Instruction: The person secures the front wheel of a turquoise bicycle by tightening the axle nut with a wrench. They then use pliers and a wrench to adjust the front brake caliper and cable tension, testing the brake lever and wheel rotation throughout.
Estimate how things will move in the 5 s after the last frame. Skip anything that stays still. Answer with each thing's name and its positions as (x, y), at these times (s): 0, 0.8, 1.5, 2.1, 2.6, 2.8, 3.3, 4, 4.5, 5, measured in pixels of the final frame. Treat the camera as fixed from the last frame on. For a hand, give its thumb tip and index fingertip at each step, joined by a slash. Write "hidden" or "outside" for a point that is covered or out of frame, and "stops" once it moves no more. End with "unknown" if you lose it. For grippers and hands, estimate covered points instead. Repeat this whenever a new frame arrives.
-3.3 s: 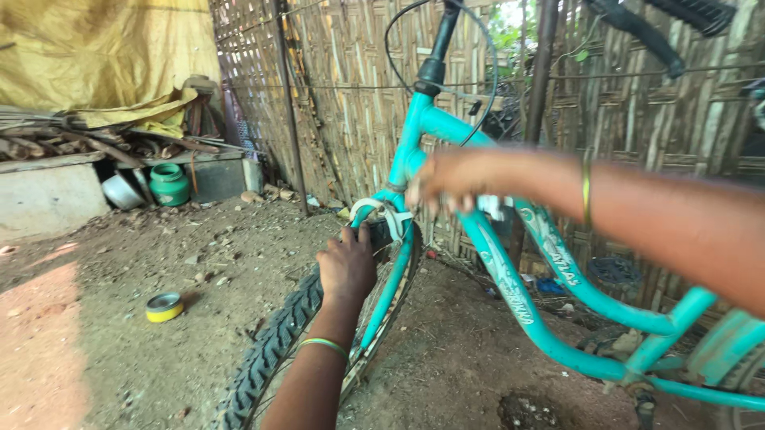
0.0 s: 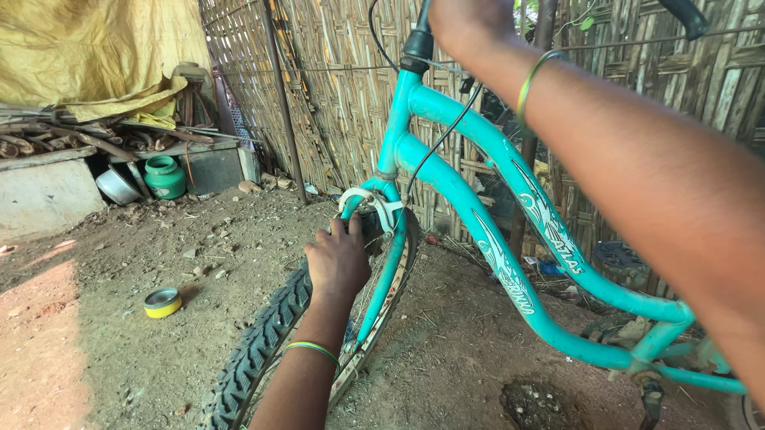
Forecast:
bicycle front wheel: (313, 328) (336, 314) (405, 307) (619, 268) stops
black brake lever: (684, 14) outside outside outside outside outside outside outside outside outside
left hand: (362, 251)/(351, 214) (375, 248)/(355, 209) (408, 212)/(403, 176) (546, 70)/(541, 17) outside outside outside outside outside outside

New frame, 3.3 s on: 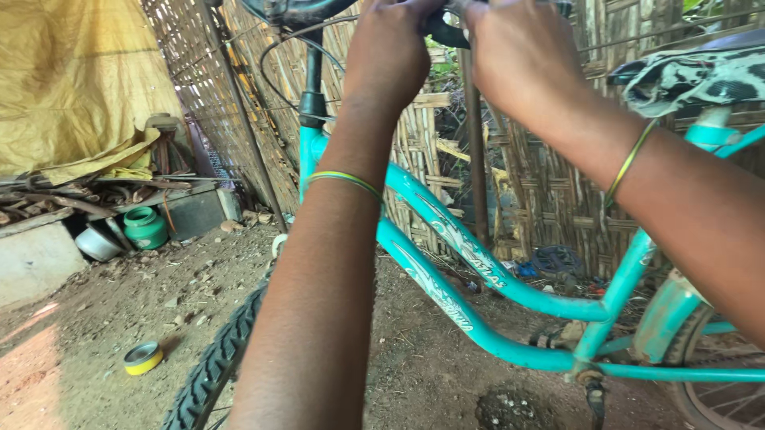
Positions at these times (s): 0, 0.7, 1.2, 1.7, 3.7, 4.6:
black brake lever: (448, 33) (447, 31) (473, 42) (468, 36) hidden hidden
left hand: (413, 22)/outside (424, 19)/outside (416, 26)/outside (427, 24)/outside outside outside
right hand: (485, 33)/(462, 14) (479, 31)/(469, 9) (505, 15)/outside (487, 28)/outside (605, 191)/(609, 196) (522, 160)/(511, 160)

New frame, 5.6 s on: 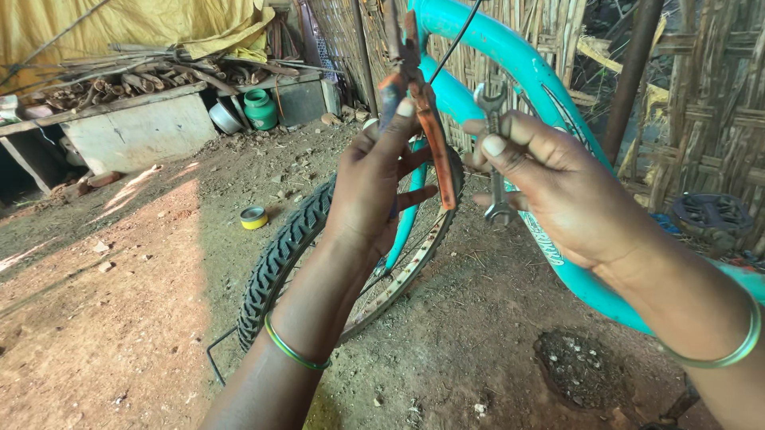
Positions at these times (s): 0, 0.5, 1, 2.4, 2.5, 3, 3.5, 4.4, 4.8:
orange and blue handled pliers: (411, 102) (397, 113) (385, 113) (327, 78) (308, 56) (284, 16) (327, 23) outside outside
small steel wrench: (495, 155) (442, 230) (442, 169) (507, 148) (521, 140) (629, 59) (672, 25) (658, 9) (665, 2)
left hand: (405, 106)/(417, 132) (396, 109)/(424, 120) (371, 113)/(397, 134) (312, 85)/(330, 80) (287, 59)/(311, 50) (290, 13)/(304, 29) (337, 48)/(346, 55) outside outside
right hand: (493, 152)/(465, 139) (446, 219)/(415, 215) (446, 166)/(424, 175) (509, 141)/(490, 155) (523, 129)/(500, 141) (625, 55)/(591, 70) (668, 23)/(625, 43) (659, 2)/(616, 28) outside/(622, 22)

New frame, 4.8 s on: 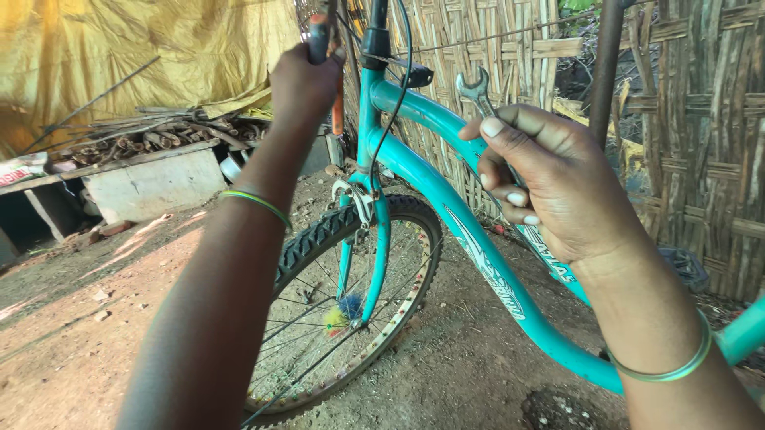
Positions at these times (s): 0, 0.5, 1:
left hand: (341, 51)/(326, 66) (351, 61)/(332, 65) (359, 61)/(343, 70)

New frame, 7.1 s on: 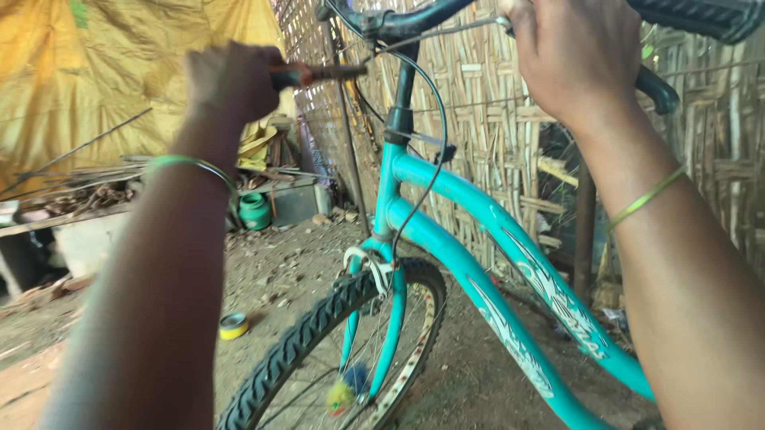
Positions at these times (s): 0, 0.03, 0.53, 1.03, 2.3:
orange and blue handled pliers: (299, 75) (308, 80) (285, 117) (304, 106) (321, 74)
black brake lever: (651, 86) (652, 86) (656, 82) hidden (669, 81)
left hand: (278, 82)/(278, 73) (285, 91)/(285, 82) (296, 142)/(284, 151) (302, 102)/(318, 117) (323, 134)/(303, 109)

